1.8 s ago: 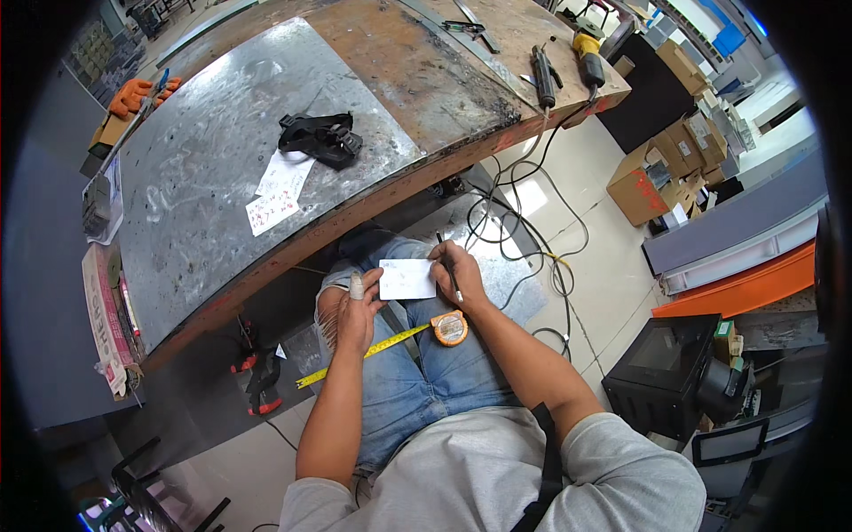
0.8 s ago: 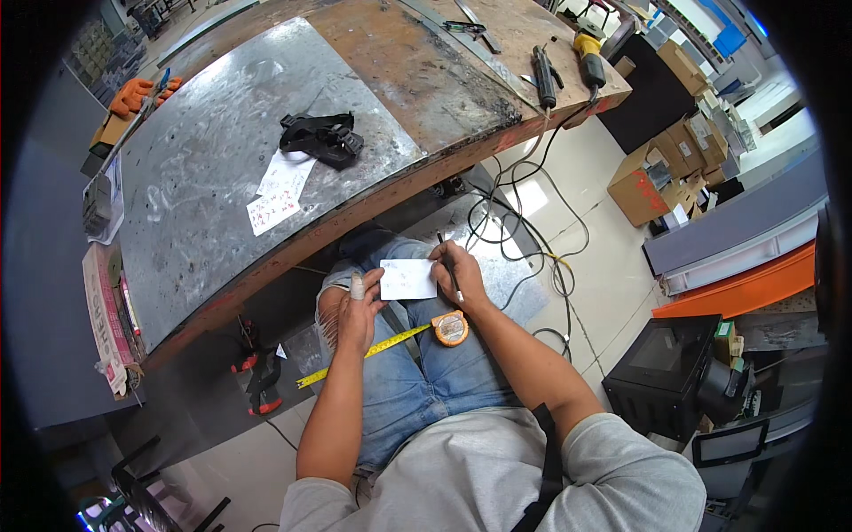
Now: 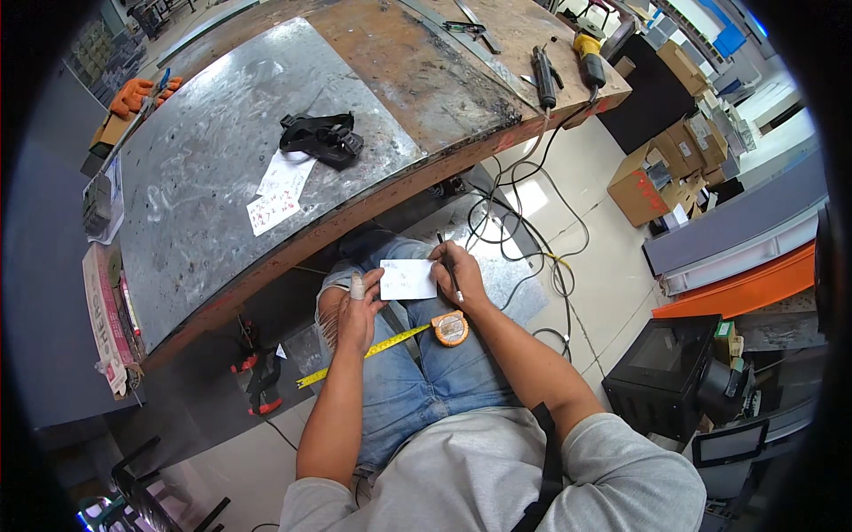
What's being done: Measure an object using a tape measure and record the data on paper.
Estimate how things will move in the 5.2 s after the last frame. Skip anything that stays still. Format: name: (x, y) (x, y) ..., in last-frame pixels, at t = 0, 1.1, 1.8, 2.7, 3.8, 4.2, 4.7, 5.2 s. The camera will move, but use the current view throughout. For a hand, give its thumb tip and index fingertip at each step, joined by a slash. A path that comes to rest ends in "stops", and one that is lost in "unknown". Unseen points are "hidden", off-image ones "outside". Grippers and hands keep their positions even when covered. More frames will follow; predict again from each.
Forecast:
white note card with blue writing: (407, 279) (408, 279) (407, 279) (408, 280) (396, 262) (371, 266) (390, 265) (392, 261)
left hand: (352, 276)/(380, 270) (352, 276)/(380, 269) (352, 275)/(379, 270) (353, 276)/(380, 270) (407, 314)/(407, 289) (364, 293)/(370, 270) (352, 285)/(379, 271) (342, 282)/(376, 267)
right hand: (439, 267)/(437, 258) (438, 265)/(438, 256) (438, 267)/(437, 258) (438, 266)/(437, 257) (412, 254)/(412, 242) (422, 254)/(420, 252) (415, 269)/(416, 255) (417, 260)/(419, 247)

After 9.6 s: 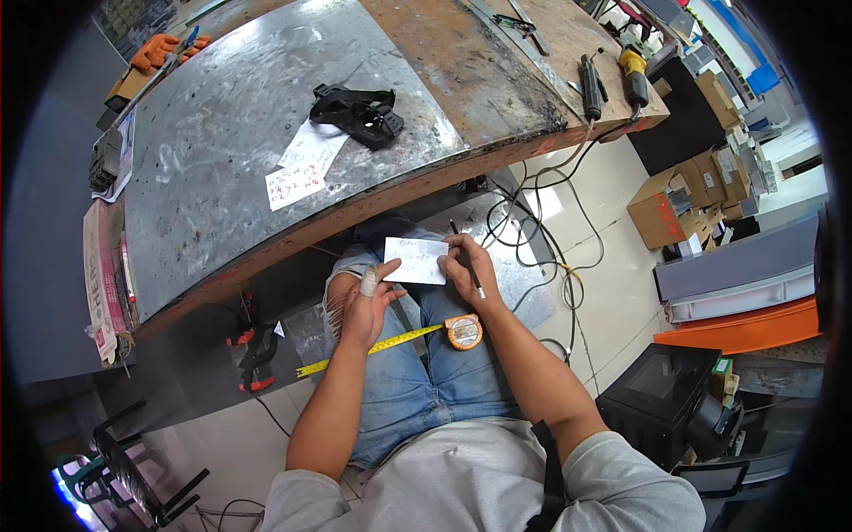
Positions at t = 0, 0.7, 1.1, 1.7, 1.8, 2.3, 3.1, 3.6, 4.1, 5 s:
white note card with blue writing: (415, 261) (416, 261) (415, 261) (414, 261) (419, 258) (424, 261) (435, 297) (441, 294) stops
dark pencil: (467, 259) (468, 259) (467, 260) (471, 251) (483, 256) (453, 186) (351, 194) (409, 136) (384, 116) (373, 85)
white paper slip with faint notes: (313, 148) (313, 148) (313, 148) (313, 148) (313, 148) (313, 148) (311, 148) (317, 154) (317, 132) (314, 122)
black strap harness: (357, 114) (357, 114) (357, 114) (357, 114) (357, 114) (357, 114) (349, 102) (333, 101) (332, 71) (332, 71)
right hand: (442, 260)/(444, 248) (442, 260)/(444, 247) (442, 260)/(444, 248) (461, 237)/(446, 233) (463, 238)/(457, 238) (390, 177)/(382, 162) (329, 182)/(325, 159) (342, 141)/(337, 136) (332, 117)/(320, 113) (322, 91)/(325, 68)

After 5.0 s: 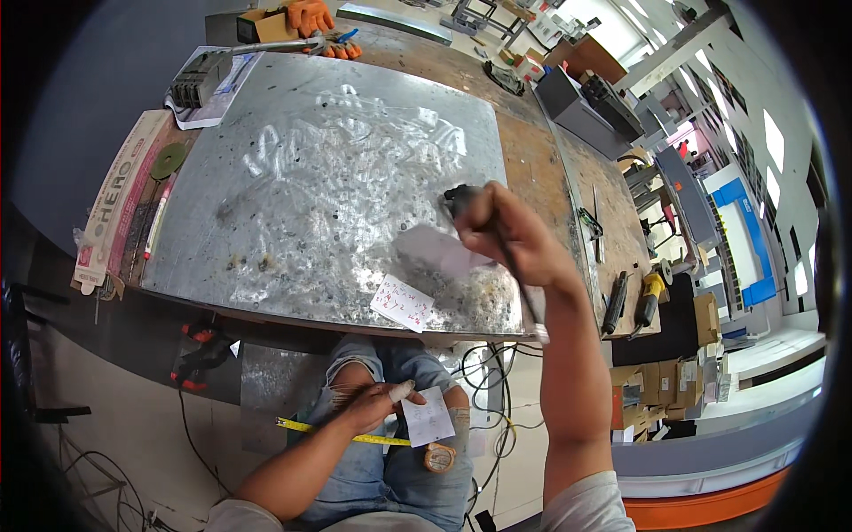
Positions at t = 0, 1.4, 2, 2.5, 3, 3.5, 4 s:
white note card with blue writing: (427, 416) (363, 294) (365, 308) (363, 311) (370, 307) (370, 305) (371, 300)
dark pencil: (513, 266) (513, 291) (513, 283) (510, 284) (521, 286) (512, 284) (515, 291)
white paper slip with faint notes: (439, 249) (446, 302) (443, 307) (441, 309) (451, 303) (445, 304) (443, 304)
left hand: (407, 384)/(422, 404) (416, 311)/(429, 283) (422, 324)/(426, 291) (420, 328)/(424, 293) (423, 313)/(429, 293) (423, 285)/(413, 289) (424, 274)/(407, 286)
right hand: (470, 236)/(486, 219) (467, 280)/(468, 276) (454, 288)/(464, 296) (454, 286)/(464, 295) (464, 278)/(473, 292) stops

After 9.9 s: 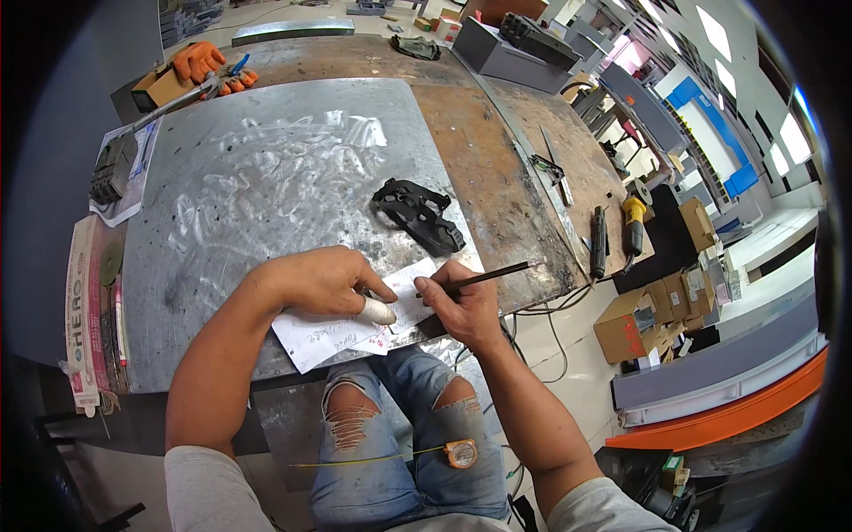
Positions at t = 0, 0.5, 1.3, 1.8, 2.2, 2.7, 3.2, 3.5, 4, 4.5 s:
white note card with blue writing: (321, 335) (322, 338) (322, 338) (323, 338) (323, 337) (322, 338) (323, 336) (320, 335) (300, 319) (289, 325)
dark pencil: (479, 278) (477, 275) (476, 275) (481, 276) (476, 277) (473, 277) (472, 277) (470, 279) (407, 257) (384, 228)
white paper slip with faint notes: (407, 298) (407, 298) (408, 298) (408, 298) (408, 297) (406, 298) (407, 297) (404, 299) (377, 302) (354, 296)
left hand: (383, 321)/(386, 299) (385, 323)/(387, 299) (383, 322)/(389, 299) (381, 320)/(388, 298) (382, 320)/(389, 298) (383, 320)/(391, 299) (383, 320)/(390, 298) (381, 321)/(388, 299) (355, 302)/(360, 291) (330, 291)/(341, 274)
right hand: (419, 282)/(434, 294) (420, 282)/(434, 295) (420, 280)/(435, 294) (420, 283)/(435, 293) (415, 288)/(429, 299) (414, 288)/(429, 298) (413, 288)/(429, 298) (411, 290)/(426, 298) (384, 282)/(399, 279) (366, 266)/(376, 260)

